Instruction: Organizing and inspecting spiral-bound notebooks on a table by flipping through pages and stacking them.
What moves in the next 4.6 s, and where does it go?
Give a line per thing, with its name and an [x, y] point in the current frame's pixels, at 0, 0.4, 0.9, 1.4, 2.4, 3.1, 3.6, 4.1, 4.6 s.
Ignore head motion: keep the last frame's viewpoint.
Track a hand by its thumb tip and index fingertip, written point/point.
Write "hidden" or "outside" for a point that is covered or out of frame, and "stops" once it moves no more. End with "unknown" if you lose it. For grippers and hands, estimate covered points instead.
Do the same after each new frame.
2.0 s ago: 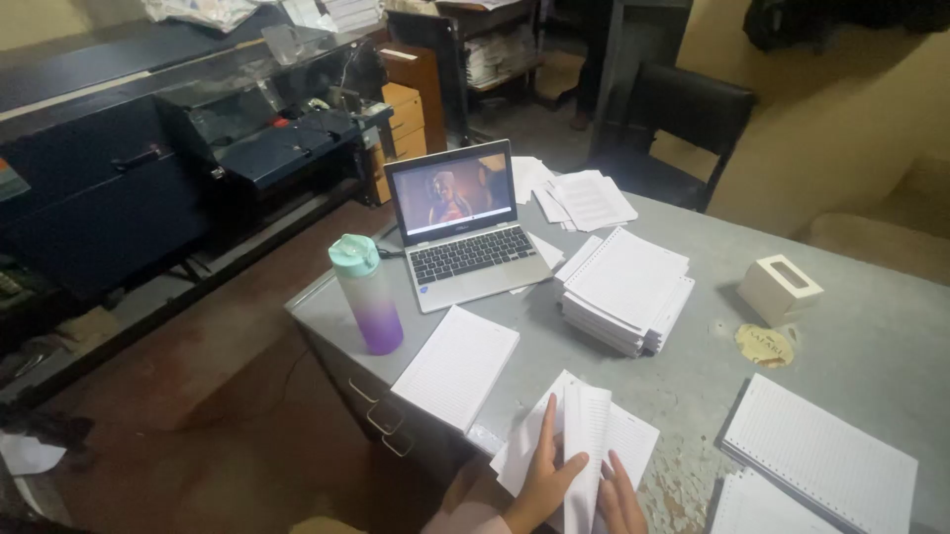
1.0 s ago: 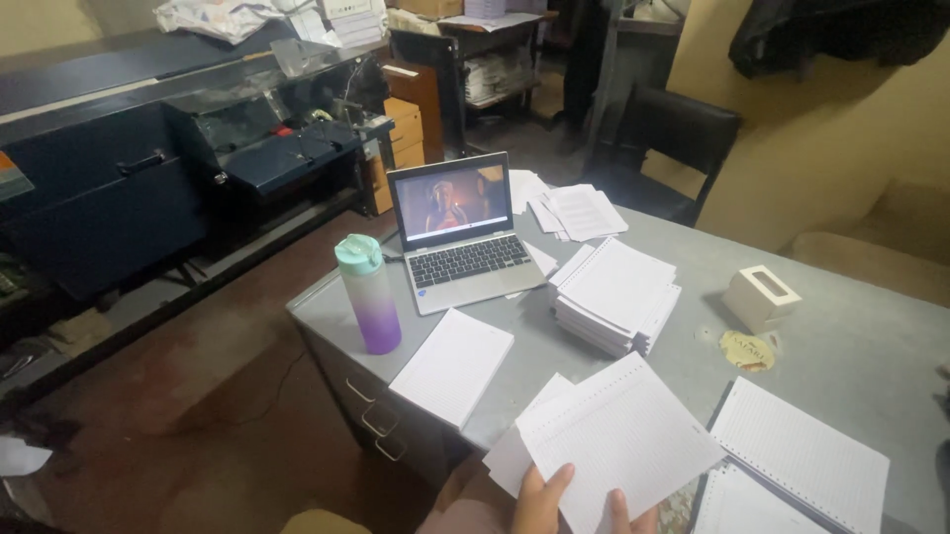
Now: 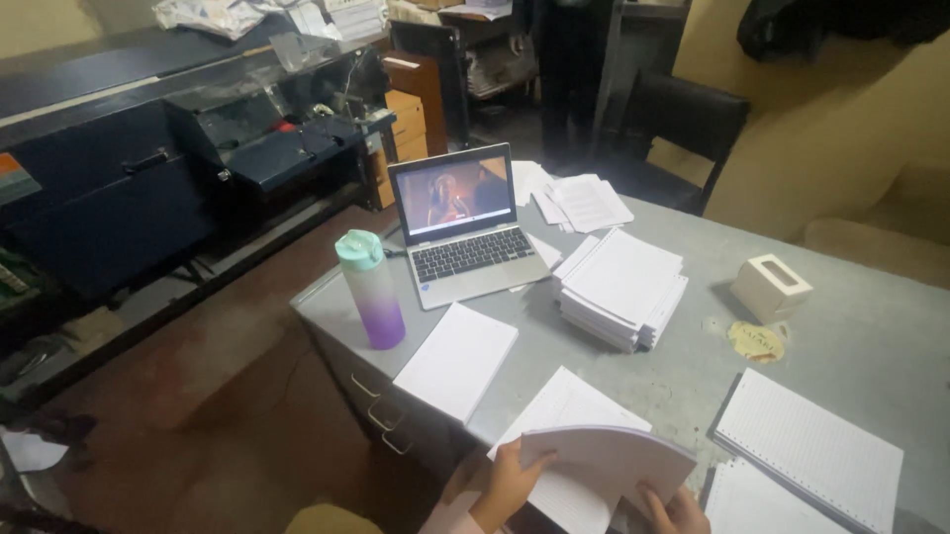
sheaf of punched lined paper: [606, 466] [606, 468] [602, 470] [601, 459] [585, 447] outside outside outside outside
loose stack of punched lined paper: [764, 503] [764, 503] [764, 503] [764, 503] [764, 503] [764, 503] [764, 503] [814, 477] [791, 452]
left hand: [558, 455]/[549, 445] [552, 455]/[551, 450] [549, 457]/[545, 449] [544, 451]/[543, 453] [552, 477]/[556, 473] [609, 531]/outside outside outside outside
right hand: [641, 487]/[652, 477] [641, 492]/[647, 486] [635, 493]/[642, 496] [640, 498]/[649, 488] [595, 505]/[601, 488] outside outside outside outside

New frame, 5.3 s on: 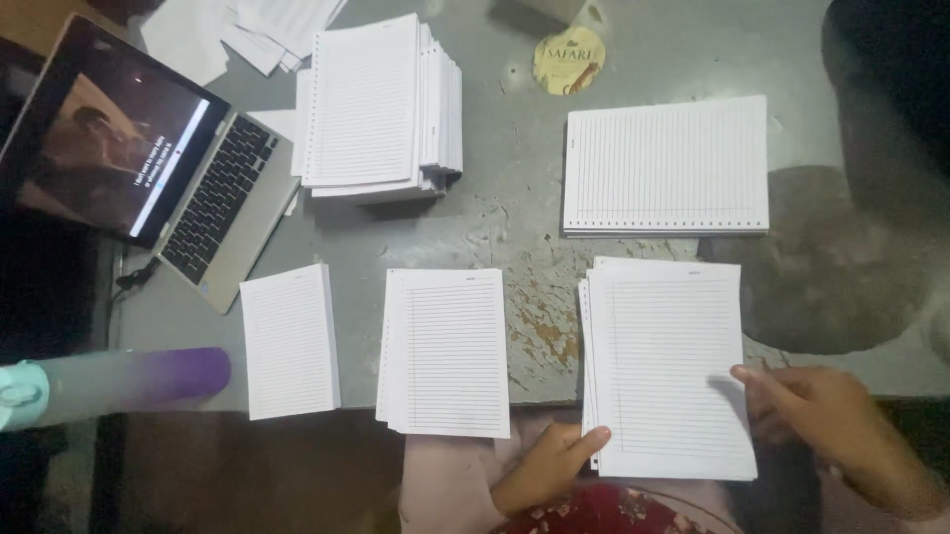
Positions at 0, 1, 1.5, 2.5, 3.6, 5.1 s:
sheaf of punched lined paper: [674, 369] [610, 355] [583, 348] [645, 412] [647, 410] [649, 349]

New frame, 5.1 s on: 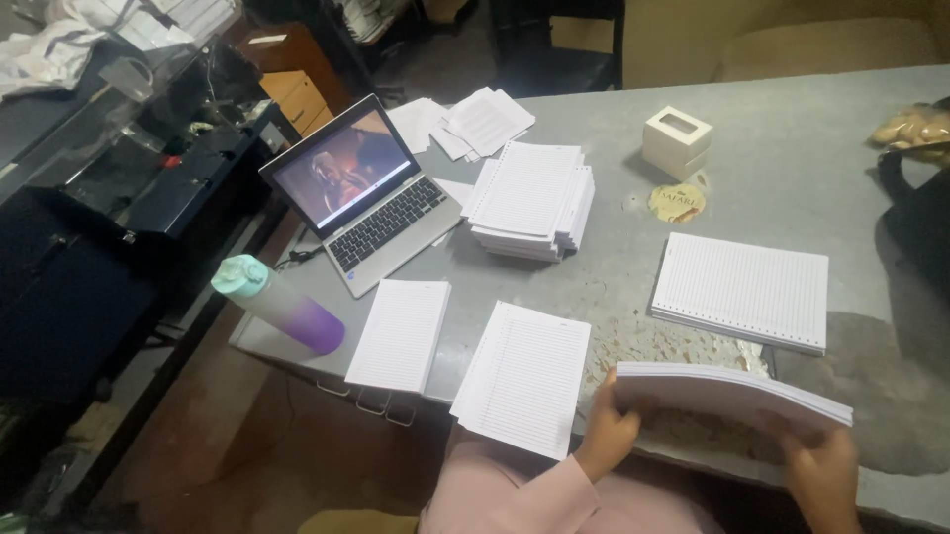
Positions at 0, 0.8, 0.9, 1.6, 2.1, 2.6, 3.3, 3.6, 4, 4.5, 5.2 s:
sheaf of punched lined paper: [730, 398] [737, 388] [730, 375] [726, 406] [691, 395] [647, 338] [527, 185] stops
left hand: [635, 407]/[643, 374] [629, 402]/[646, 374] [643, 396]/[638, 363] [644, 412]/[626, 388] [605, 393]/[600, 373] [485, 368]/[504, 353] [519, 385]/[516, 369] [517, 387]/[515, 371] [510, 381]/[516, 368] [451, 415]/[459, 418] [481, 425]/[483, 407]
right hand: [770, 420]/[795, 411] [774, 425]/[791, 406] [763, 416]/[779, 387] [762, 436]/[780, 419] unknown

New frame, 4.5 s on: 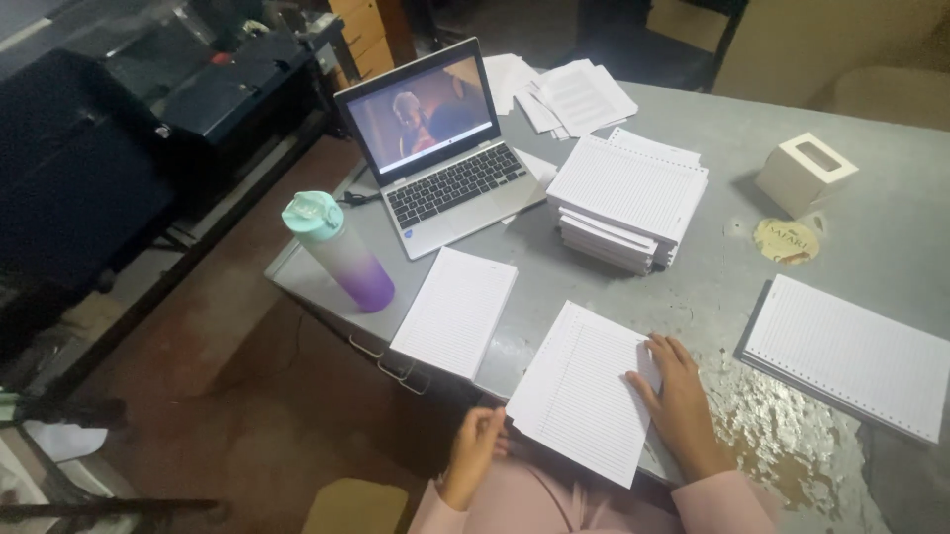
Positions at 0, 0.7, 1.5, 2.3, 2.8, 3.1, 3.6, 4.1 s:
fanned stack of lined sheets: [585, 392] [577, 401] [606, 399] [607, 404] [604, 400] [606, 399] [604, 401] [658, 392]
thin batch of punched lined sheets: [454, 311] [454, 311] [454, 311] [454, 311] [460, 308] [462, 315] [454, 322] [596, 413]
left hand: [503, 414]/[506, 417] [534, 432]/[533, 411] [511, 410]/[516, 429] [432, 341]/[401, 323] [430, 340]/[403, 314] [440, 349]/[407, 326] [424, 357]/[415, 336] [551, 440]/[541, 411]
right hand: [632, 373]/[644, 343] [663, 362]/[648, 352] [648, 422]/[657, 398] [645, 428]/[653, 401] [641, 426]/[648, 394] [643, 425]/[653, 399] [643, 425]/[653, 396] [663, 418]/[652, 408]

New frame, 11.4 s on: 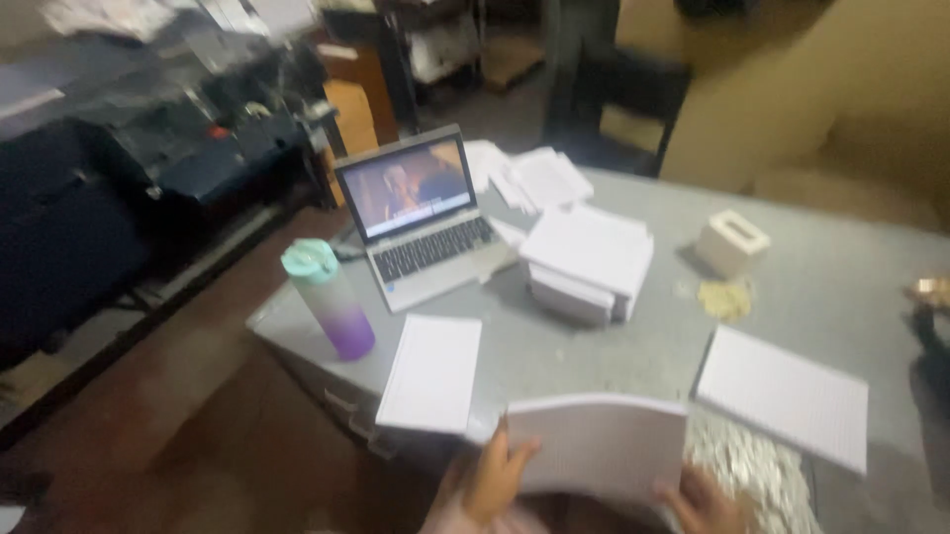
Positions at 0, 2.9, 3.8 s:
thin batch of punched lined sheets: [597, 446] [619, 437] [591, 465]
left hand: [534, 440]/[523, 411] [551, 451]/[549, 413] [558, 512]/[559, 490]
right hand: [657, 483]/[669, 464] [650, 481]/[675, 449] [603, 501]/[600, 479]

